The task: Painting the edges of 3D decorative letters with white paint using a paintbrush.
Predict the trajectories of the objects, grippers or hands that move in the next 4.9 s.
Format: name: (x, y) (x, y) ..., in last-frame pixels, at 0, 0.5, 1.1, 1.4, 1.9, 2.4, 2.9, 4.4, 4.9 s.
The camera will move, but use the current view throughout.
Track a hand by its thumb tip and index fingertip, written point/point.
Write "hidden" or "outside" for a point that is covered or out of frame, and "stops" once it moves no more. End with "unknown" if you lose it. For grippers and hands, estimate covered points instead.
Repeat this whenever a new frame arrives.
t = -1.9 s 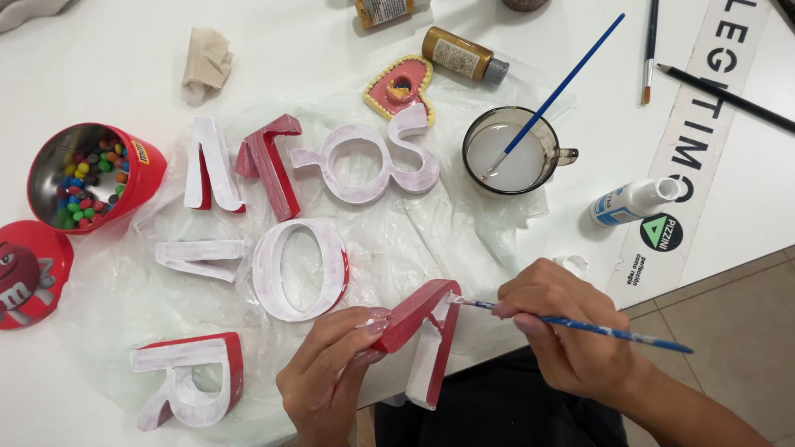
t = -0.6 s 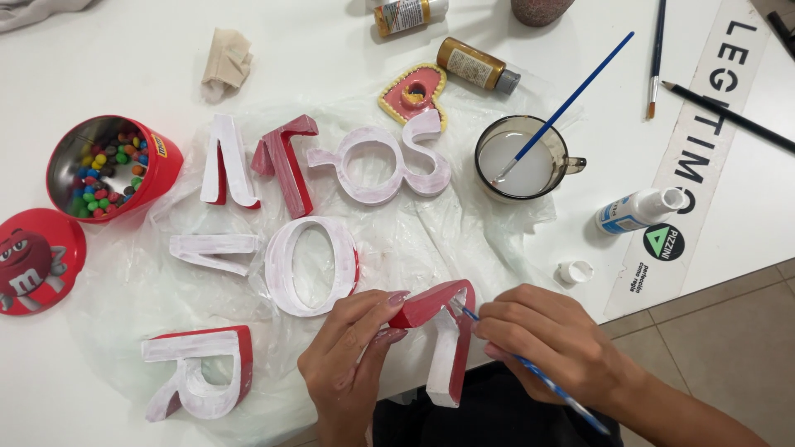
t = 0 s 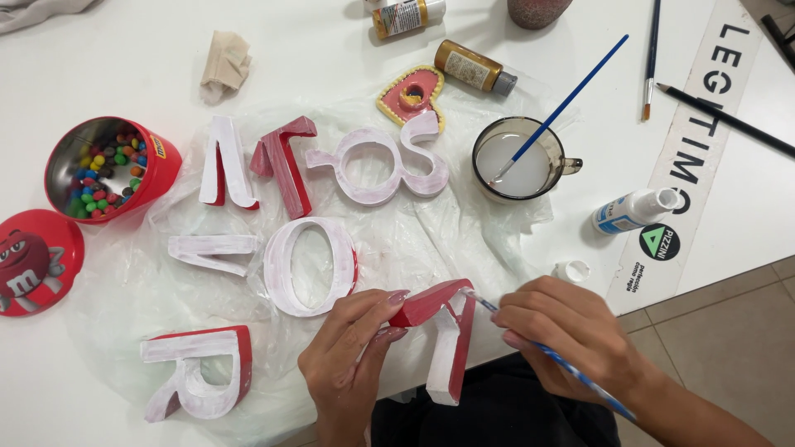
red and white 3D letter A: (443, 327) (443, 326) (444, 325) (443, 325) (443, 323) (445, 322) (446, 320) (408, 330) (418, 327)
paint-smeared blue paintbrush: (544, 351) (554, 369) (522, 372) (519, 374) (595, 315) (586, 298) (562, 285) (550, 379) (529, 360)
left hand: (398, 317)/(392, 301) (398, 318)/(392, 299) (397, 317)/(391, 301) (397, 318)/(391, 302) (396, 320)/(393, 305) (395, 320)/(394, 305) (391, 322)/(393, 310) (340, 406)/(348, 382) unknown
right hand: (498, 332)/(496, 321) (501, 351)/(499, 334) (473, 343)/(483, 328) (475, 350)/(483, 335) (551, 305)/(524, 300) (546, 297)/(519, 298) (526, 290)/(504, 293) (603, 420)/(590, 396) (552, 403)/(535, 371)

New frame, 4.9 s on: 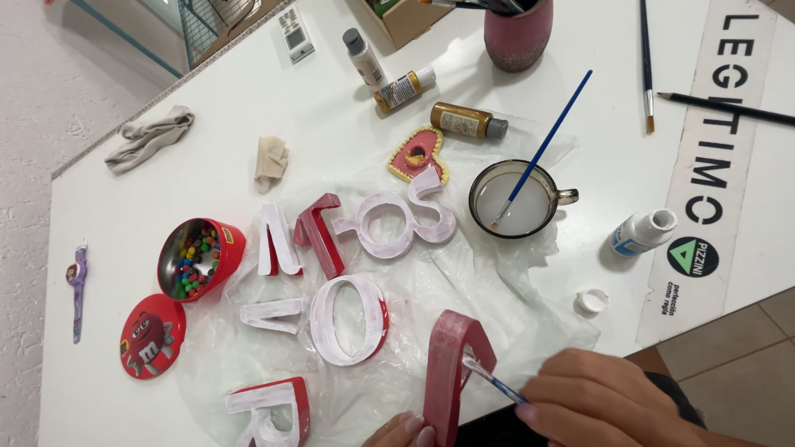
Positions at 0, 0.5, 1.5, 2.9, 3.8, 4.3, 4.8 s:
red and white 3D letter A: (453, 365) (461, 361) (464, 345) (474, 368) (437, 350) stops
paint-smeared blue paintbrush: (515, 397) (561, 400) (574, 395) (590, 355) (582, 421) (519, 416) (528, 414)
right hand: (537, 439)/(523, 408) (568, 423)/(542, 391) (556, 403)/(540, 374) (533, 393)/(567, 385) (596, 424)/(568, 406) (534, 444)/(524, 414) (547, 436)/(535, 415)

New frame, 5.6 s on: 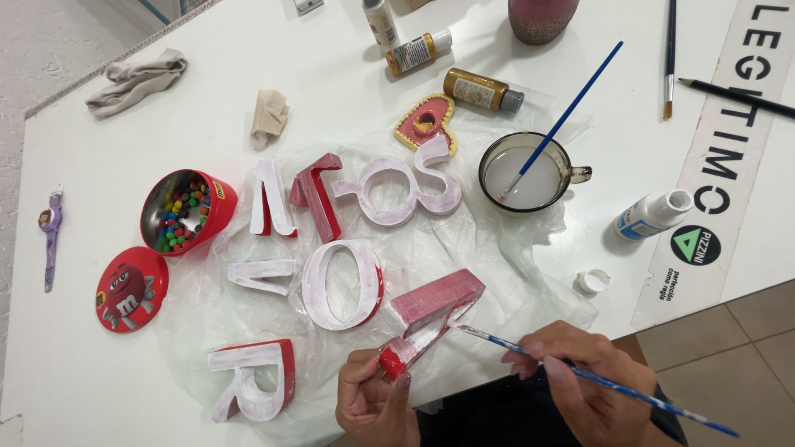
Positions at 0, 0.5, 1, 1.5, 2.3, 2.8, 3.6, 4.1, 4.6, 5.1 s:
red and white 3D letter A: (429, 318) (429, 317) (431, 316) (430, 315) (445, 302) (434, 299) (429, 302) stops
paint-smeared blue paintbrush: (594, 379) (596, 385) (612, 378) (587, 379) (531, 376) (520, 370) (535, 374) (522, 374) (519, 375) (530, 367)
left hand: (408, 372)/(379, 365) (411, 372)/(381, 366) (413, 370)/(382, 365) (414, 370)/(383, 367) (413, 354)/(386, 342) stops
right hand: (555, 358)/(540, 344) (556, 361)/(537, 347) (562, 349)/(546, 338) (554, 350)/(536, 348) (517, 370)/(509, 356) (516, 362)/(504, 352) (534, 372)/(524, 360) (505, 351)/(493, 346) (510, 360)/(498, 354) (521, 358)/(511, 346)

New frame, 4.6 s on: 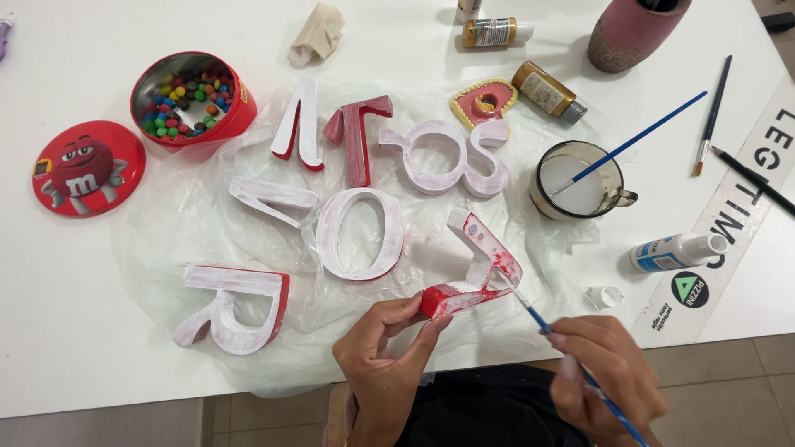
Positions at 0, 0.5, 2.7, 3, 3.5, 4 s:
red and white 3D letter A: (477, 271) (477, 269) hidden (409, 274) (478, 302) (489, 301)
paint-smeared blue paintbrush: (571, 358) (581, 353) (671, 375) (586, 342) (662, 334) (655, 342)
right hand: (564, 343)/(552, 335) (575, 343)/(561, 330) (737, 408)/(708, 402) (620, 356)/(597, 364) (646, 326)/(621, 325) (623, 335)/(602, 334)

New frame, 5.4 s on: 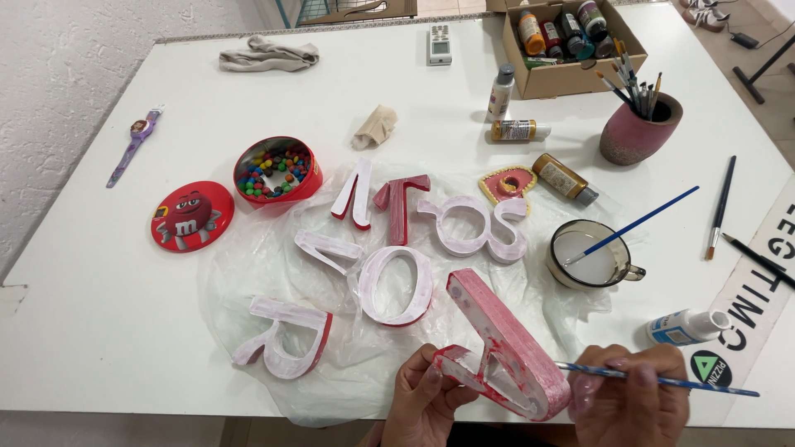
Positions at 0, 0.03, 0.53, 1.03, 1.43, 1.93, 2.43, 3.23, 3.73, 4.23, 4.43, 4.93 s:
red and white 3D letter A: (502, 351) (502, 351) (503, 349) (504, 346) (501, 340) (472, 346) (461, 353) (464, 370) (472, 359) (508, 340) stops
paint-smeared blue paintbrush: (648, 379) (652, 381) (634, 381) (637, 373) (638, 364) (615, 378) outside (748, 388) outside (666, 401) (639, 386) (626, 379)
left hand: (438, 367)/(442, 369) (438, 366)/(442, 368) (442, 369)/(446, 370) (441, 363)/(448, 365) (439, 364)/(447, 366) (424, 365)/(440, 357) (409, 382)/(407, 357) (405, 396)/(404, 364) (419, 380)/(414, 360) (444, 356)/(448, 357) (441, 354)/(447, 357) (438, 353)/(443, 360)
right hand: (639, 369)/(619, 373) (643, 371)/(622, 374) (615, 372)/(598, 371) (626, 363)/(605, 367) (626, 352)/(608, 360) (600, 371)/(582, 372) (768, 389)/(751, 374) (711, 372)/(699, 374) outside/(768, 402) (655, 394)/(639, 392) (629, 380)/(614, 380) (617, 369)/(599, 368)

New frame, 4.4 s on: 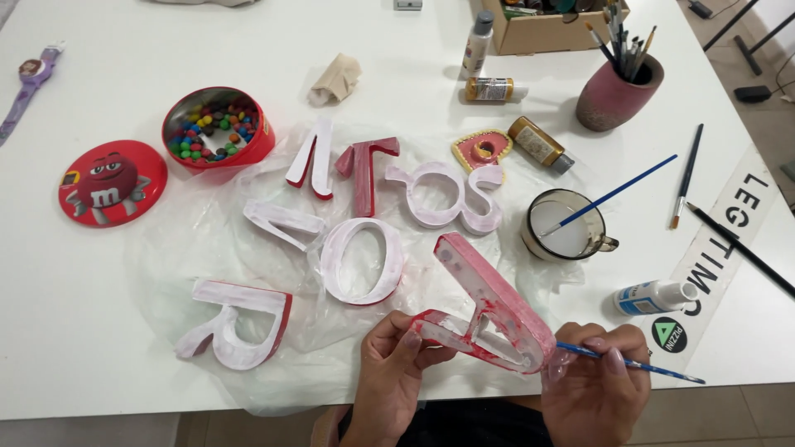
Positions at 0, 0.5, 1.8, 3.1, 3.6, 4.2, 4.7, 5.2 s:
paint-smeared blue paintbrush: (619, 360) (607, 354) (583, 344) (610, 352) (611, 341) (608, 345) (600, 354) (592, 344)
right hand: (610, 354)/(594, 354) (598, 344)/(580, 343) (574, 335)/(557, 331) (594, 342)/(578, 343) (599, 330)/(581, 332) (597, 335)/(580, 339) (586, 343)/(568, 343) (583, 335)/(565, 332)

